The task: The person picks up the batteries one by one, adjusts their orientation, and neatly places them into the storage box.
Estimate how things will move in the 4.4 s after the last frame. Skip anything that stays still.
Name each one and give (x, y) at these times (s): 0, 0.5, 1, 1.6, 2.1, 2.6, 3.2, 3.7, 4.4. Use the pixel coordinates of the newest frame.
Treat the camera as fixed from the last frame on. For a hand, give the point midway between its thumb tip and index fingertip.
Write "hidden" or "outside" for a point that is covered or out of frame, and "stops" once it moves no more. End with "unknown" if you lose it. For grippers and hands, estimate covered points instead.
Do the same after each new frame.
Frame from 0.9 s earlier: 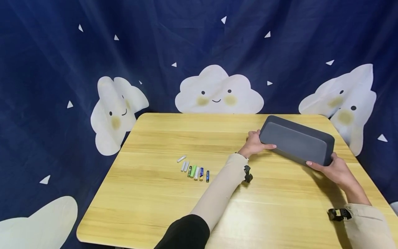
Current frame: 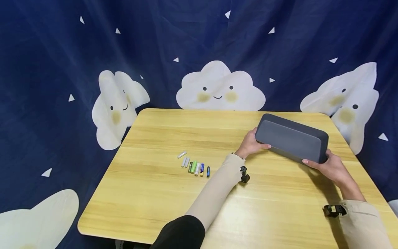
dark gray storage box: (292, 139) (281, 138) (271, 136) (257, 135) (248, 135) (240, 134) (235, 134) stops
left hand: (268, 137) (258, 138) (248, 138) (235, 139) (224, 140) (216, 141) (211, 141) stops
right hand: (313, 155) (304, 151) (292, 149) (277, 145) (269, 143) (261, 141) (255, 142) (253, 138) (257, 139)

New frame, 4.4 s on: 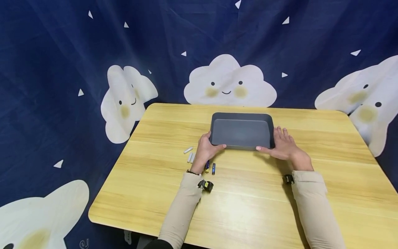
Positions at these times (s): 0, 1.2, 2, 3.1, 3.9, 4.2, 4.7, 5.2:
left hand: (217, 138) (218, 140) (218, 141) (212, 139) (184, 141) (184, 147) (187, 151) (185, 151)

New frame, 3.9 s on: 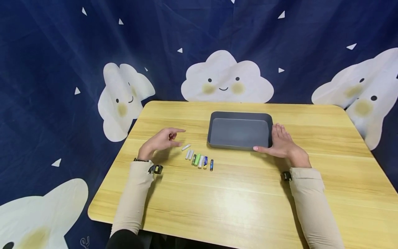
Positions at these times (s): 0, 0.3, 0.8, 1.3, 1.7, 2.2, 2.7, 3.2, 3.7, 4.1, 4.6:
white battery: (186, 147) (186, 147) (186, 147) (185, 146) (185, 144) (186, 146) (187, 148) (189, 147) (192, 139) (198, 133) (204, 129)
left hand: (182, 138) (182, 144) (185, 148) (183, 148) (183, 147) (184, 147) (186, 150) (188, 149) (191, 140) (197, 134) (203, 130)

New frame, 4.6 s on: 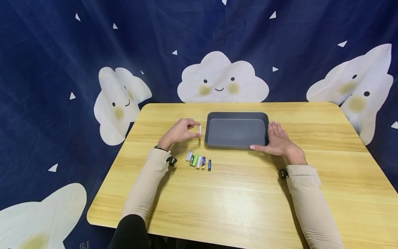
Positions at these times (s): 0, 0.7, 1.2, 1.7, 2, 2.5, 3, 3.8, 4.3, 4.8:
white battery: (200, 129) (206, 126) (208, 126) (210, 127) (210, 127) stops
left hand: (200, 131) (206, 127) (208, 127) (210, 129) (210, 129) (212, 130) (210, 130) (210, 131) (210, 129) (205, 124)

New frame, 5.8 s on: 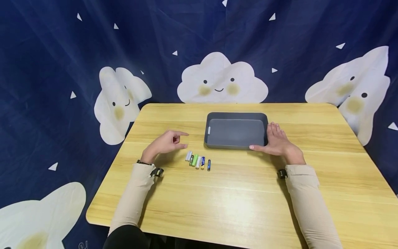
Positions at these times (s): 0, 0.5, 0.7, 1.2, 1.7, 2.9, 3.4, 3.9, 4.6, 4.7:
white battery: (187, 156) (187, 156) (187, 156) (188, 155) (187, 154) (190, 138) (194, 131) (199, 126) (205, 125) (206, 125)
left hand: (187, 142) (187, 156) (187, 157) (187, 157) (186, 156) (189, 139) (193, 133) (199, 128) (204, 126) (205, 126)

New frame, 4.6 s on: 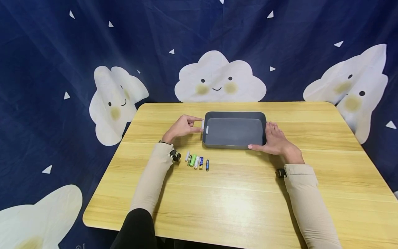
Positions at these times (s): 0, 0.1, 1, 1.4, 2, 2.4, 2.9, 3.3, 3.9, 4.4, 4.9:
white battery: (203, 124) (204, 125) (210, 127) stops
left hand: (202, 126) (203, 126) (210, 129) (210, 130) (209, 130) (209, 131) (209, 131) (209, 130) (201, 125) (193, 136) (188, 147)

